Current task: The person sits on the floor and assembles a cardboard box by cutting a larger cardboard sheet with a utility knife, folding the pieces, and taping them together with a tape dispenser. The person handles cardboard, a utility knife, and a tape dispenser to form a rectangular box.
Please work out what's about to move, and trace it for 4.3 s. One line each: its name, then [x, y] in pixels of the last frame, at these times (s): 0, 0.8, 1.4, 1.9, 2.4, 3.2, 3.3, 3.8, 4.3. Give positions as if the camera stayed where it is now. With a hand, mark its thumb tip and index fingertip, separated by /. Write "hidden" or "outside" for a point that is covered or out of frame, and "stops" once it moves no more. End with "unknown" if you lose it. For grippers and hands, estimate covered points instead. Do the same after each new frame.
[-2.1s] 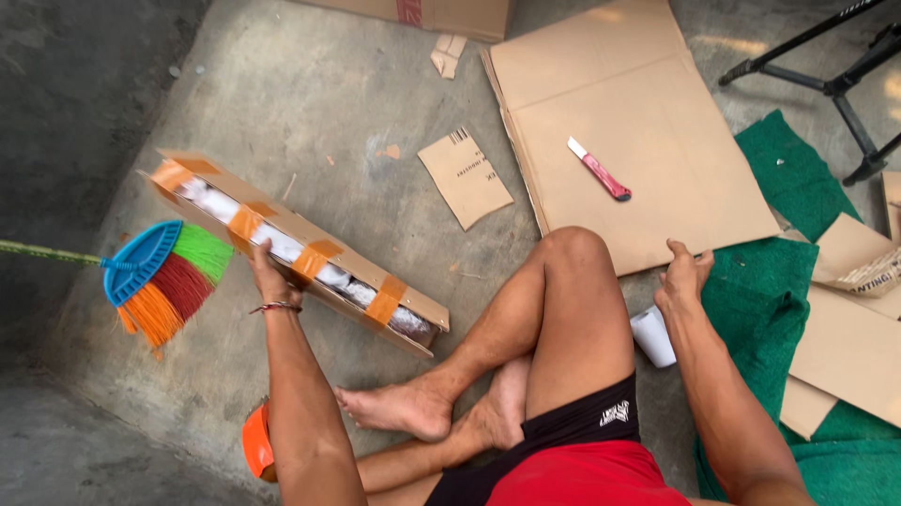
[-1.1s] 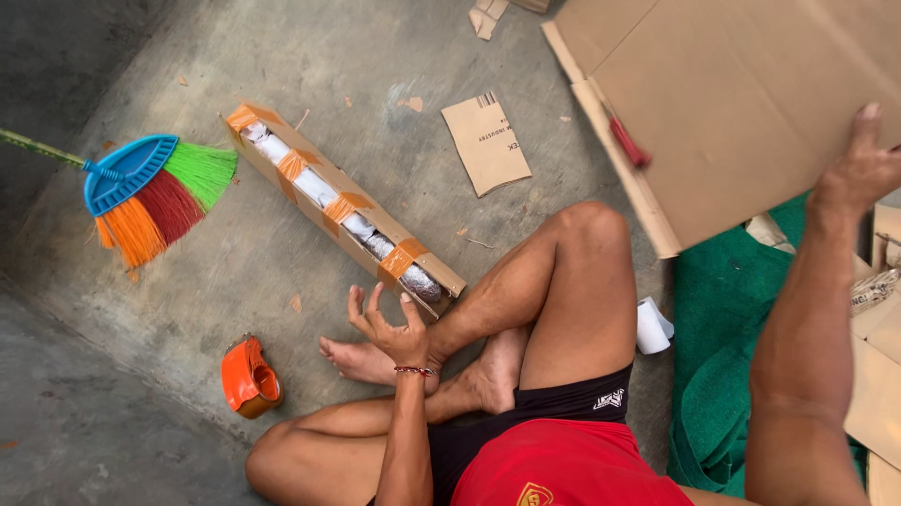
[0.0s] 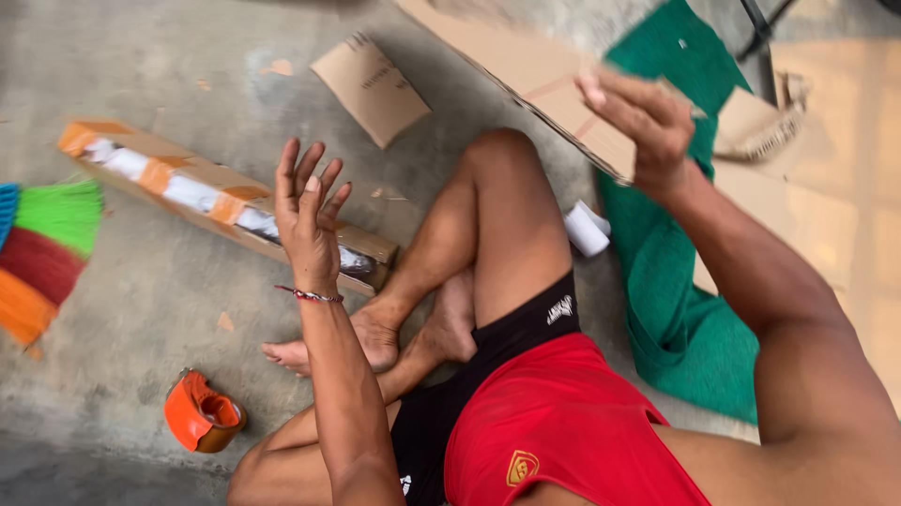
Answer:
large KIKAZ cardboard sheet: [535, 70] [464, 23] stops
folded plain cardboard piece: [788, 218] [788, 218] [871, 165] [483, 81] [204, 203] [192, 207] stops
left hand: [319, 180]/[296, 144] [397, 269]/[377, 259] [362, 272]/[303, 275] [295, 250]/[261, 242] [288, 262]/[261, 251] [280, 260]/[258, 252] stops
right hand: [589, 128]/[603, 100] [732, 192]/[783, 163] outside [554, 34]/[574, 16] [240, 134]/[236, 98] [242, 168]/[234, 113] stops

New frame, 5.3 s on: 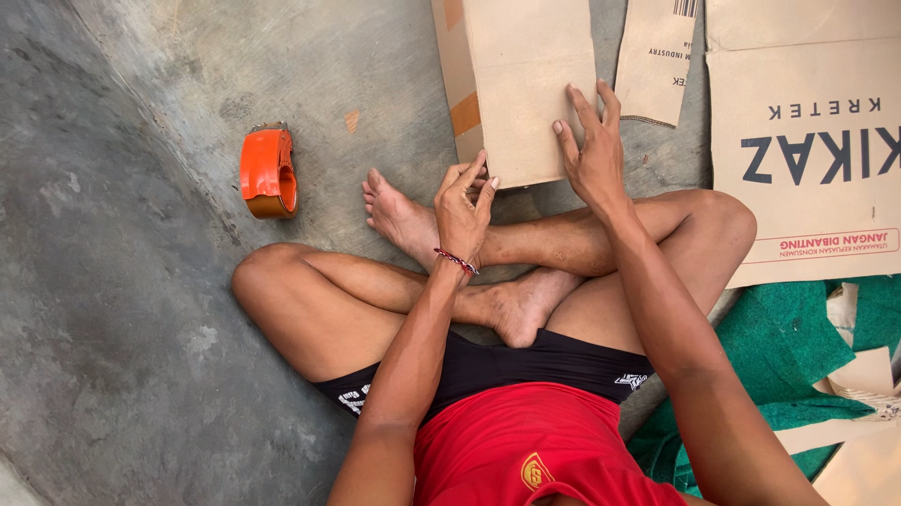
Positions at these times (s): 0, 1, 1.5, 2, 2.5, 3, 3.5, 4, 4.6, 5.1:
large KIKAZ cardboard sheet: [808, 143] [808, 143] [808, 143] [808, 143] [808, 143] [808, 143] outside [803, 109] stops
red utility knife: hidden hidden hidden hidden hidden hidden [847, 253] [777, 211] [768, 179] [615, 105]
folded plain cardboard piece: [532, 87] [534, 81] [535, 85] [539, 84] [563, 93] [593, 120] [581, 126] [579, 105] [539, 52] [531, 79]
left hand: [495, 181]/[485, 150] [495, 175]/[485, 147] [496, 176]/[485, 147] [502, 188]/[506, 159] [508, 212]/[509, 183] [538, 222]/[536, 197] [526, 226]/[521, 201] [522, 216]/[526, 192] [494, 145]/[487, 117] [492, 148]/[469, 93]
right hand: [557, 125]/[570, 90] [559, 124]/[571, 95] [558, 128]/[570, 96] [623, 164]/[633, 125] [700, 322]/[716, 304] [666, 302]/[687, 286] [835, 285]/[875, 275] [773, 207]/[782, 207] [757, 199]/[763, 188] [587, 118]/[589, 123]

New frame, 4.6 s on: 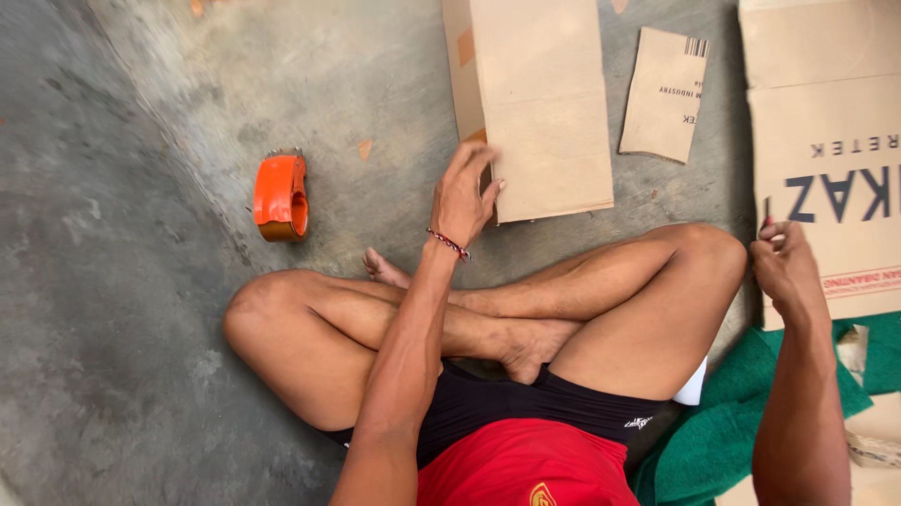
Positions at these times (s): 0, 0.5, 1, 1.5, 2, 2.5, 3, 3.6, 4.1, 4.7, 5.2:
red utility knife: [767, 225] [617, 150] [611, 152] [611, 148] [613, 149] [613, 150] [613, 159] [608, 149] [669, 88] outside outside
folded plain cardboard piece: [545, 101] [537, 123] [542, 126] [543, 125] [543, 129] [546, 132] [544, 134] [541, 115] [538, 104] [528, 107] [523, 105]
left hand: [499, 184]/[494, 158] [497, 186]/[478, 134] [504, 190]/[483, 137] [506, 195]/[487, 142] [502, 192]/[487, 146] [498, 184]/[496, 127] [504, 187]/[495, 131] [503, 146]/[492, 104] [496, 139]/[489, 92] [491, 136]/[483, 90] [489, 137]/[479, 89]
right hand: [757, 243]/[763, 233] [590, 161]/[592, 165] [593, 167]/[591, 167] [595, 165]/[593, 165] [591, 165]/[592, 166] [594, 167]/[592, 171] [596, 170]/[591, 172] [591, 167]/[588, 169] [659, 123]/[689, 79] [524, 8]/outside [519, 22]/[507, 0]

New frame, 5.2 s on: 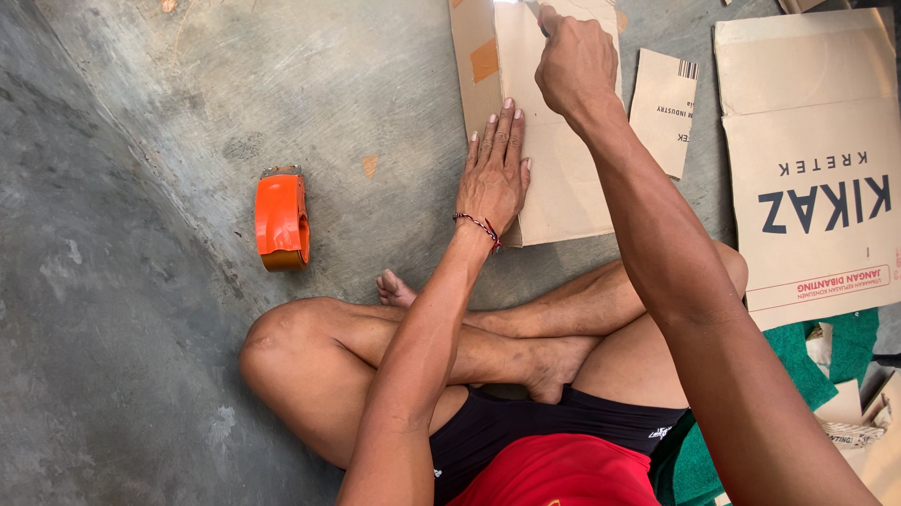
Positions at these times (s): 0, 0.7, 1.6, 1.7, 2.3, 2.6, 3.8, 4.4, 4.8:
red utility knife: [541, 20] [534, 16] [586, 256] [581, 274] [582, 294] [579, 290] [591, 295] [570, 287] [570, 286]
folded plain cardboard piece: [563, 129] [559, 128] [569, 160] [570, 168] [573, 184] stops
left hand: [525, 159]/[518, 111] [525, 158]/[517, 110] [540, 181]/[518, 125] [542, 182]/[520, 127] [544, 191]/[527, 137] stops
right hand: [563, 45]/[549, 21] [557, 53]/[544, 13] [593, 284]/[596, 239] [592, 307]/[593, 262] [587, 341]/[592, 295] [585, 339]/[590, 293] [591, 308]/[570, 320] [569, 305]/[574, 301] [568, 307]/[573, 304]

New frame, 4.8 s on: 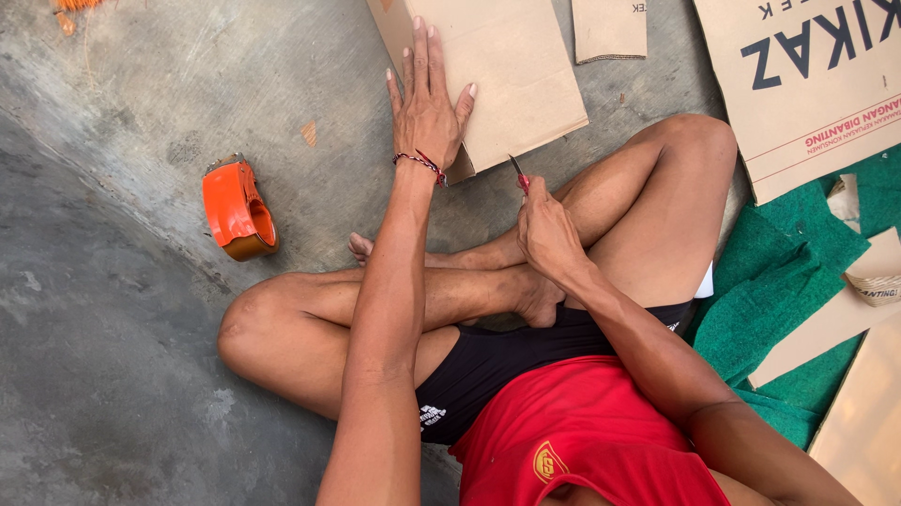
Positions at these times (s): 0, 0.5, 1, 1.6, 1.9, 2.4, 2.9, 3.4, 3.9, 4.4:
long taped cardboard package: [390, 28] [390, 28] [390, 28] [390, 28] [390, 28] [390, 28] outside outside outside [404, 14]
red utility knife: [522, 180] [522, 177] [517, 181] [598, 161] [600, 89] [772, 77] outside outside outside [605, 49]
folded plain cardboard piece: [500, 73] [502, 74] [501, 77] [494, 57] [482, 33] outside [738, 8] [695, 21] [600, 30] [516, 80]
left hand: [474, 84]/[433, 29] [474, 85]/[434, 30] [473, 85]/[433, 29] [473, 84]/[431, 28] [474, 76]/[418, 18] [634, 94]/[613, 54] [529, 72]/[449, 35] [495, 123]/[438, 151] [425, 76]/[352, 69] [511, 131]/[483, 103]
right hand: [525, 202]/[530, 198] [525, 199]/[529, 195] [522, 206]/[527, 202] [569, 156]/[584, 148] [560, 98]/[566, 88] [730, 59]/[742, 35] outside outside outside [620, 34]/[589, 39]

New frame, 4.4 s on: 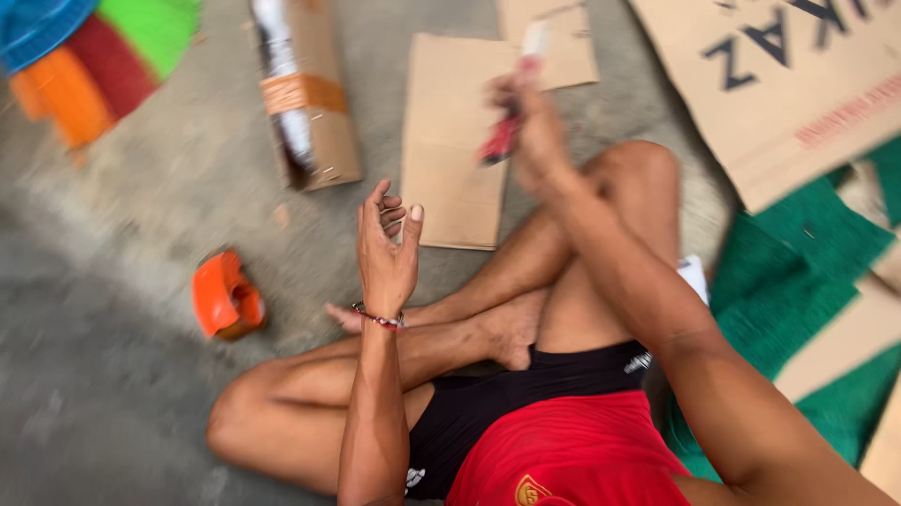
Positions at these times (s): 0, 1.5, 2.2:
red utility knife: [515, 98] [357, 198] [378, 194]
plain cardboard strip: [842, 335] [778, 118] [528, 99]
left hand: [415, 213]/[387, 187] [394, 195]/[373, 206] [412, 187]/[417, 200]
right hand: [524, 83]/[498, 91] outside [555, 95]/[557, 84]

